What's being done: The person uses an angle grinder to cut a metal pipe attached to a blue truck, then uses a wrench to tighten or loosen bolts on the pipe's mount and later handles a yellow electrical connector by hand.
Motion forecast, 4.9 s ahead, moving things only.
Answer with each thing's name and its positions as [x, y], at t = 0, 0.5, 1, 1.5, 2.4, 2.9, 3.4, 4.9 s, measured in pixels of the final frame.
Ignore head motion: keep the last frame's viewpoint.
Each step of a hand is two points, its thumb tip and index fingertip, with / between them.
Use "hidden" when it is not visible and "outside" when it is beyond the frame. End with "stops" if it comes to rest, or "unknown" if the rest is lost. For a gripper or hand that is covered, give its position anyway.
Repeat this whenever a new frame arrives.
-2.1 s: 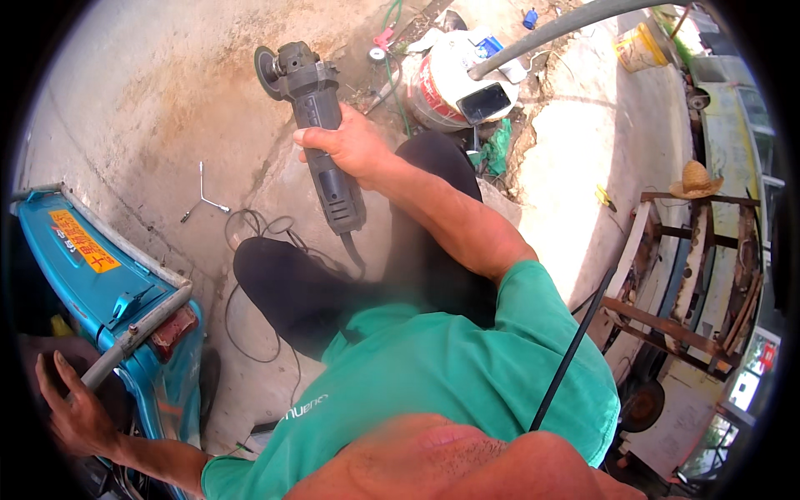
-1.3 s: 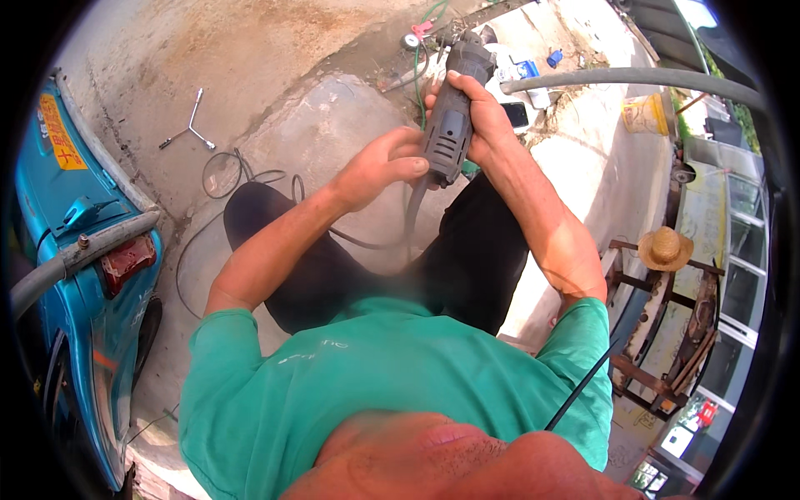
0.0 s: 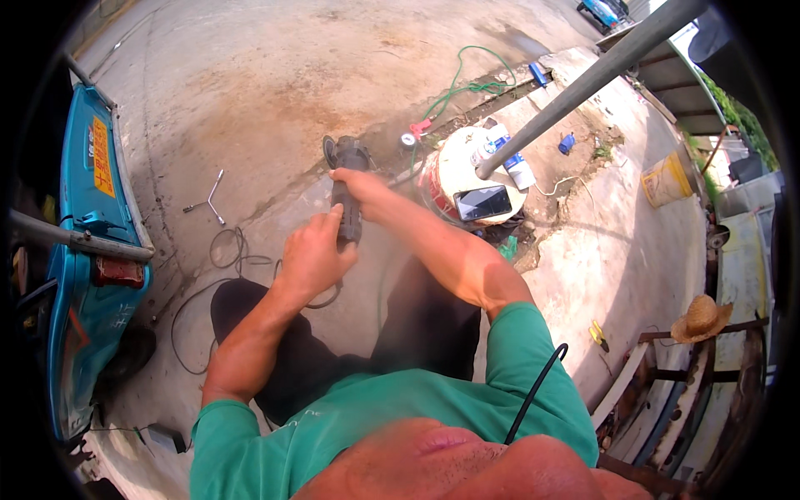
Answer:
dark gray angle grinder: [348, 187] [327, 192] [306, 187] [279, 223] stops
left hand: [349, 249]/[339, 205] [345, 197]/[347, 202] [328, 201]/[311, 203] [297, 236]/[281, 238] [287, 227]/[284, 233] [350, 168]/[344, 173] [562, 36]/[559, 41] [576, 53]/[566, 54]
right hand: [330, 172]/[334, 180] [328, 164]/[328, 173] [378, 191]/[370, 185] [493, 306]/[492, 307] [479, 344]/[476, 342] [496, 363]/[495, 363] [475, 409]/[498, 412] [677, 434]/[675, 441]

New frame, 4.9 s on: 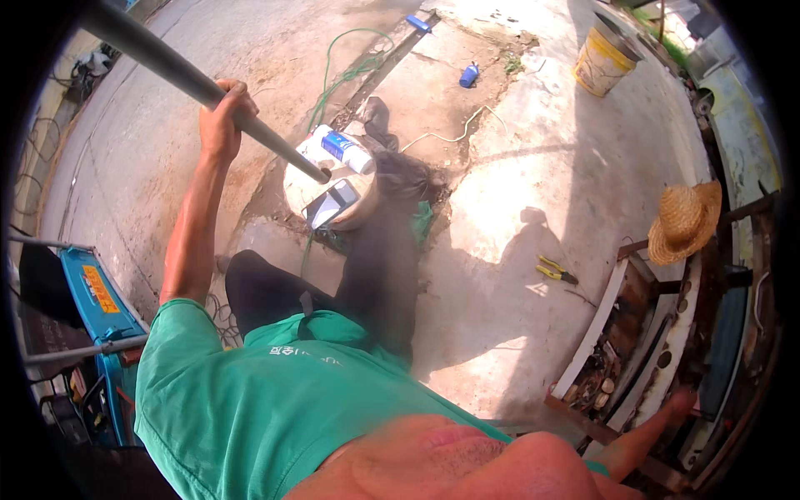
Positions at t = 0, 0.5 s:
left hand: [247, 83]/[248, 87] [272, 85]/[270, 80]
right hand: [698, 374]/[699, 382] [553, 239]/[558, 233]

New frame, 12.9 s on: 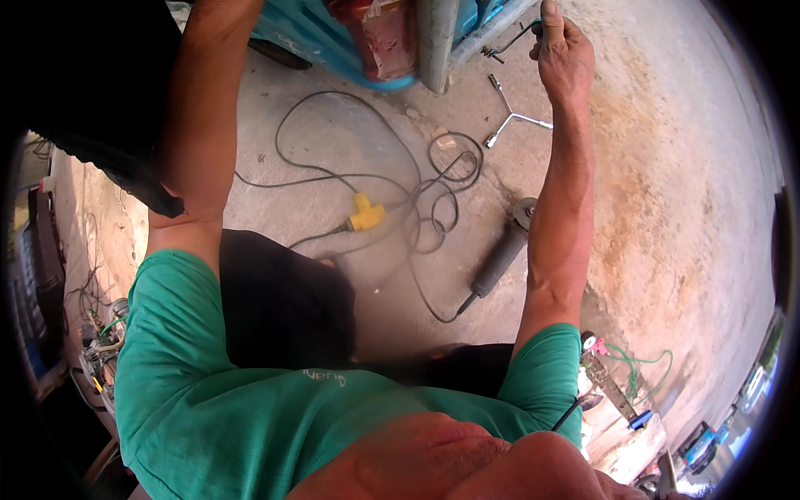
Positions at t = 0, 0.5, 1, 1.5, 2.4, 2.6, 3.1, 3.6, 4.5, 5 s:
L-shaped metal socket wrench: [514, 40] [509, 64] [496, 87] [484, 87] [520, 41] [519, 43] [504, 66] [487, 83] [478, 74] [486, 86]
right hand: [547, 12]/[538, 31] [534, 49]/[519, 54] [498, 105]/[476, 117] [464, 113]/[460, 132] [551, 9]/[533, 35] [561, 8]/[542, 25] [533, 54]/[521, 61] [490, 96]/[477, 102] [471, 104]/[457, 117] [464, 103]/[458, 117]

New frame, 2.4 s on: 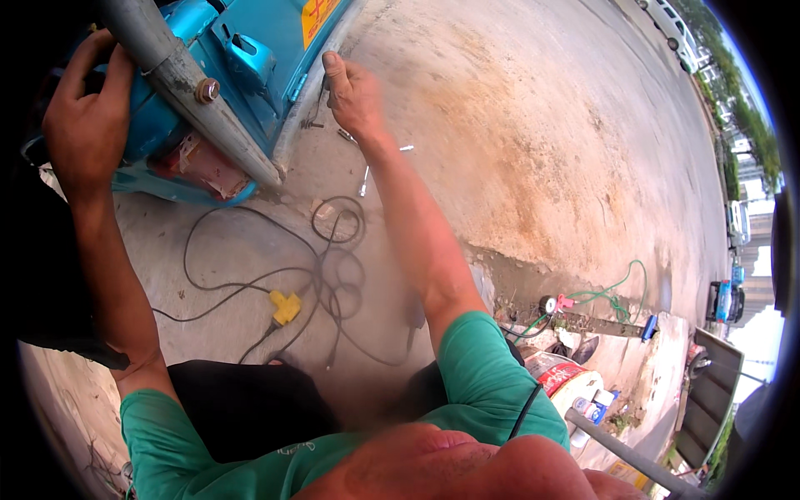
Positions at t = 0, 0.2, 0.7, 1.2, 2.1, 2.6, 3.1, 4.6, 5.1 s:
L-shaped metal socket wrench: [318, 101] [322, 100] [328, 123] [321, 145] [306, 145] [306, 159] [305, 153] [325, 94] [335, 107]
left hand: [127, 47]/[118, 29] [119, 54]/[107, 35] [125, 54]/[113, 33] [138, 37]/[130, 21] [119, 29]/[118, 31] [130, 22]/[125, 28] [130, 23]/[126, 30] unknown
right hand: [327, 57]/[328, 86] [342, 47]/[335, 71] [347, 97]/[340, 109] [330, 155]/[320, 167] [312, 175]/[308, 191] [295, 184]/[300, 196] [302, 163]/[299, 177] [341, 43]/[336, 73] [350, 73]/[340, 87]

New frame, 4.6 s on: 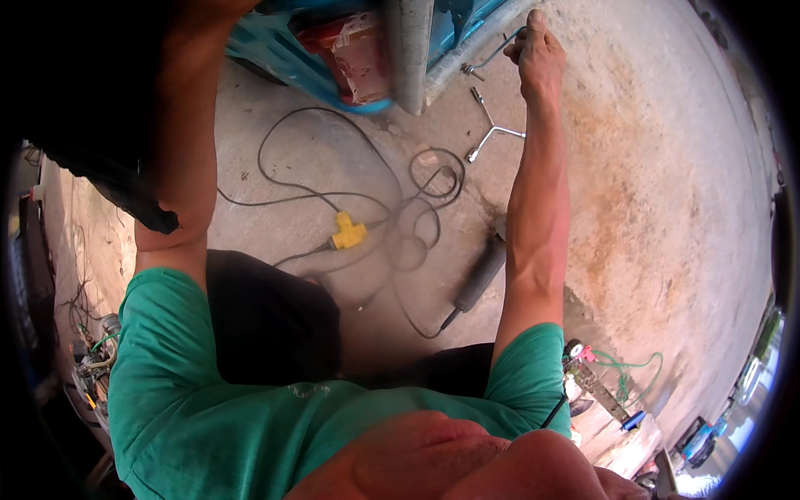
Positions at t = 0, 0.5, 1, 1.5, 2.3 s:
L-shaped metal socket wrench: [496, 52] [493, 69] [483, 83] [472, 96] [468, 94]
right hand: [534, 14]/[515, 38] [522, 44]/[506, 52] [493, 83]/[484, 89] [469, 111]/[464, 116] [454, 98]/[455, 104]

